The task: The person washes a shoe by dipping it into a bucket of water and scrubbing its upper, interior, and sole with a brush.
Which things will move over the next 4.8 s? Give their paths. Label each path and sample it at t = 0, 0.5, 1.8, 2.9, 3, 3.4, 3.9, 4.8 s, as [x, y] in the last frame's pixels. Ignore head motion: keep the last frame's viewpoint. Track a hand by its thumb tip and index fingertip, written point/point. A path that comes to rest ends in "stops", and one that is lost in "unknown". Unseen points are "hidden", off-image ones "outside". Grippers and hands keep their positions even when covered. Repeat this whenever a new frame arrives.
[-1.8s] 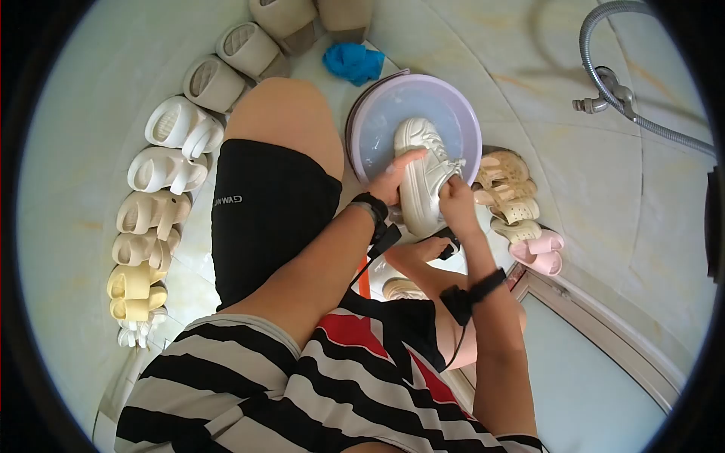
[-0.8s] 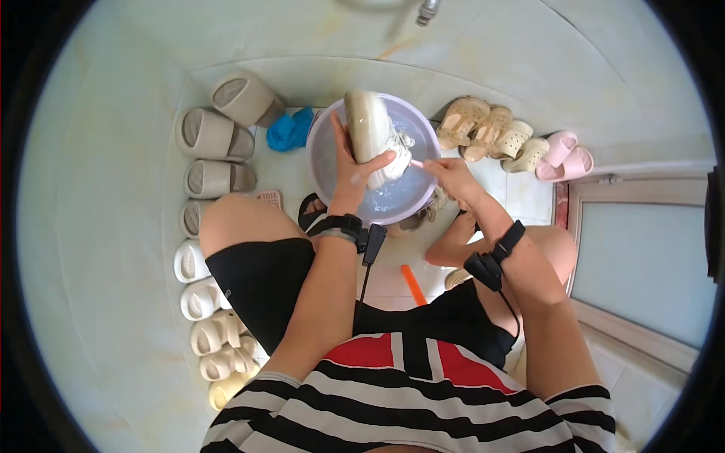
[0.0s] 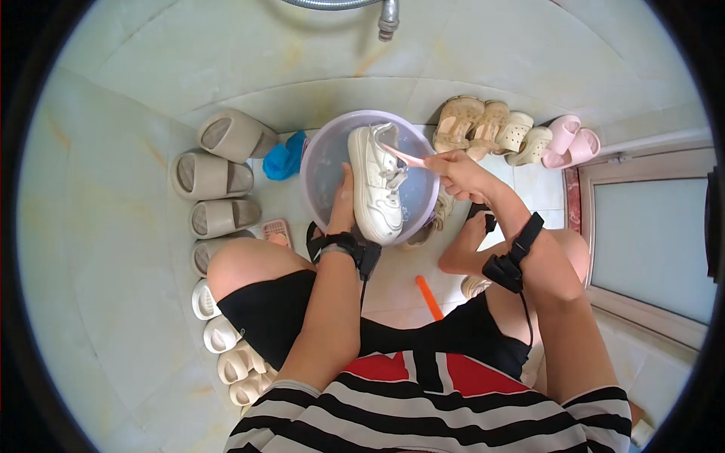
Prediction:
white sneaker: [377, 183] [388, 185] [379, 192] [352, 170] [354, 177] [364, 181] stops
pink scrub brush: [406, 157] [390, 148] hidden [361, 170] [361, 186] [356, 208] stops
left hand: [346, 159]/[364, 169] [362, 154]/[380, 162] [358, 162]/[349, 156] [343, 179]/[333, 176] [326, 177]/[332, 181] [324, 166]/[342, 169] [320, 171]/[339, 172] [317, 170]/[337, 166]
right hand: [429, 159]/[422, 165] [408, 165]/[395, 145] [406, 169]/[395, 159] [407, 176]/[376, 158] [404, 195]/[373, 177] [367, 219]/[363, 210] [376, 224]/[361, 198] [364, 220]/[356, 208]

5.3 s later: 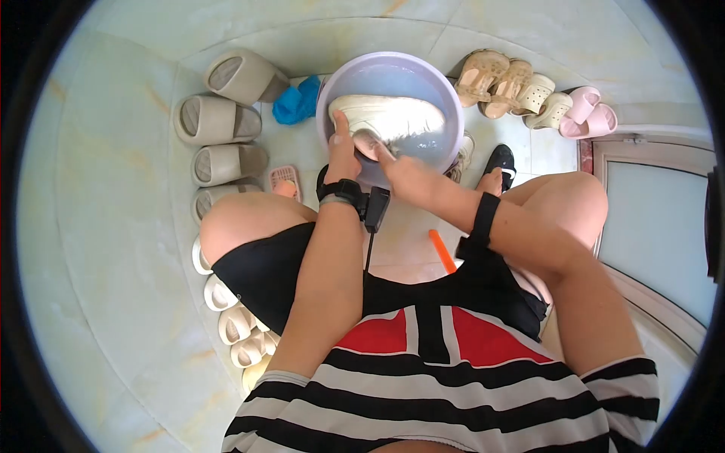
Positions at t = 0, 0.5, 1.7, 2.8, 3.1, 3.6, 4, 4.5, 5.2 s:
white sneaker: [386, 119] [385, 117] [384, 112] [381, 125] [389, 111] [397, 101] [406, 94] [396, 104] [392, 116]
pink scrub brush: [374, 147] [370, 145] [420, 152] [505, 116] [505, 112] [499, 120] [492, 122] [488, 124] [484, 126]
left hand: [335, 105]/[355, 113] [332, 107]/[353, 114] [320, 103]/[346, 110] [396, 124]/[375, 138] [410, 131]/[377, 128] [410, 130]/[384, 105] [418, 120]/[391, 85] [407, 130]/[389, 87] [406, 141]/[382, 99]
right hand: [387, 165]/[380, 154] [377, 158]/[375, 154] [445, 165]/[429, 148] [520, 142]/[515, 127] [517, 135]/[511, 122] [513, 141]/[509, 135] [505, 144]/[502, 139] [504, 151]/[494, 135] [501, 154]/[496, 145]

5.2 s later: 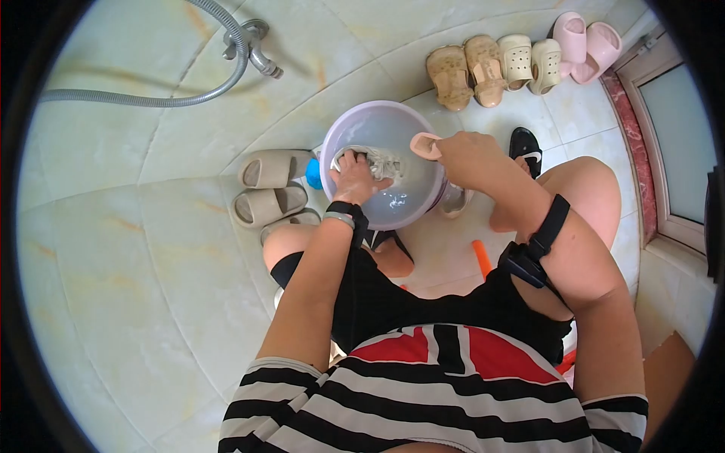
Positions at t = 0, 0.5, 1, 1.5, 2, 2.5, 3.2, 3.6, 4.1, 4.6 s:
white sneaker: [372, 165] [372, 168] [371, 171] [375, 171] [371, 171] [373, 191] [368, 200] stops
pink scrub brush: [428, 146] [428, 152] [427, 155] [422, 157] [393, 181] [368, 155] [365, 163] [353, 168] stops
left hand: [390, 182]/[360, 153] [387, 186]/[357, 157] [372, 185]/[363, 170] [359, 186]/[360, 174] [363, 194]/[360, 181] [373, 188]/[354, 176] [369, 225]/[370, 229] [355, 227]/[357, 229] [358, 208]/[357, 195] [360, 209]/[356, 197]
right hand: [456, 164]/[452, 157] [448, 164]/[452, 160] [453, 171]/[451, 164] [443, 169]/[444, 163] [416, 187]/[412, 182] [377, 181]/[380, 156] [388, 178]/[371, 165] [374, 184]/[366, 173] stops

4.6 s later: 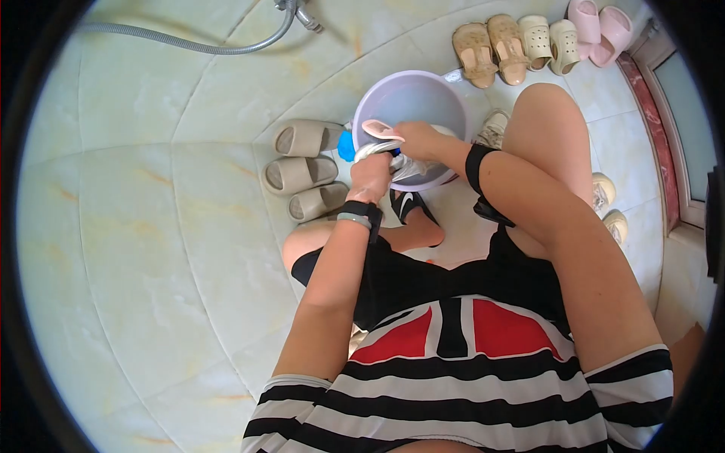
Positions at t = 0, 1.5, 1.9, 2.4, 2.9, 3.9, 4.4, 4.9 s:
white sneaker: [400, 161] [401, 160] [402, 159] [400, 157] [395, 142] [414, 111] [365, 113] [351, 98]
pink scrub brush: [383, 131] [383, 131] [384, 131] [386, 126] [412, 108] [429, 55] [414, 41] [400, 27]
left hand: [390, 167]/[387, 157] [390, 170]/[388, 164] [395, 169]/[391, 167] [391, 162]/[392, 149] [433, 161]/[405, 140] [379, 109]/[396, 112] [352, 121]/[366, 108] [327, 106]/[349, 95]
right hand: [406, 143]/[397, 134] [405, 142]/[397, 133] [409, 143]/[400, 133] [410, 140]/[400, 127] [429, 123]/[423, 108] [448, 78]/[449, 56] [432, 70]/[430, 51] [421, 68]/[420, 49]

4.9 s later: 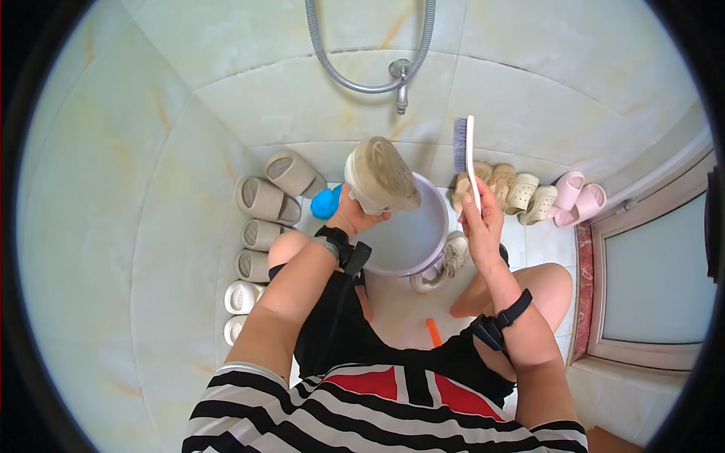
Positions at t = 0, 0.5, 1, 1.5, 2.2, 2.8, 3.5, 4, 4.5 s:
white sneaker: [381, 176] [372, 198] [384, 189] [387, 176] [386, 158] [388, 155] [380, 157] stops
pink scrub brush: [468, 156] [401, 192] [407, 231] [430, 178] hidden [360, 76] [377, 69] [405, 136] [374, 182]
metal faucet handle: [402, 72] [402, 72] [402, 72] [402, 72] [402, 72] [401, 65] [419, 69] stops
left hand: [358, 169]/[380, 172] [353, 192]/[375, 195] [366, 185]/[380, 187] [370, 161]/[392, 165] [362, 163]/[383, 160] stops
right hand: [465, 194]/[467, 177] [417, 212]/[413, 203] [411, 233]/[411, 234] [460, 201]/[459, 173] unknown

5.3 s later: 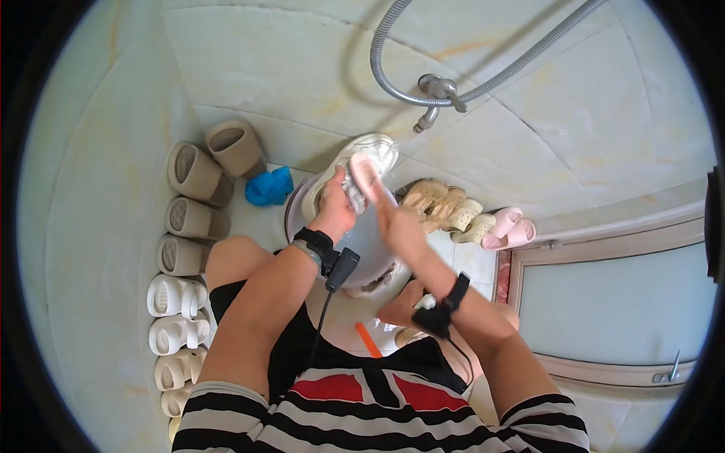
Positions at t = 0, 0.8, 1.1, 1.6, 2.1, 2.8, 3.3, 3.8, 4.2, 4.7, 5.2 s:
white sneaker: [355, 170] [346, 179] [345, 172] [352, 182] [366, 181] [373, 164] [370, 165] [370, 171] [365, 173] [358, 176] [388, 170]
pink scrub brush: [367, 178] [398, 152] [398, 150] [404, 156] [410, 157] [384, 204] [408, 167] [413, 153] [371, 174] [412, 152] [371, 193]
left hand: [341, 161]/[358, 161] [371, 191]/[372, 188] [369, 189]/[369, 188] [365, 177]/[369, 174] [344, 168]/[353, 169] [350, 168]/[360, 167] [352, 171]/[361, 170] [356, 170]/[364, 172] [351, 166]/[359, 170] [352, 163]/[365, 169] [345, 153]/[380, 162]
right hand: [382, 204]/[381, 184] [404, 173]/[401, 149] [399, 184]/[396, 161] [405, 174]/[408, 157] [401, 193]/[411, 167] [379, 226]/[396, 201] [397, 200]/[414, 175] [402, 186]/[418, 160] [390, 198]/[397, 168] [405, 187]/[409, 159] [387, 226]/[384, 195]

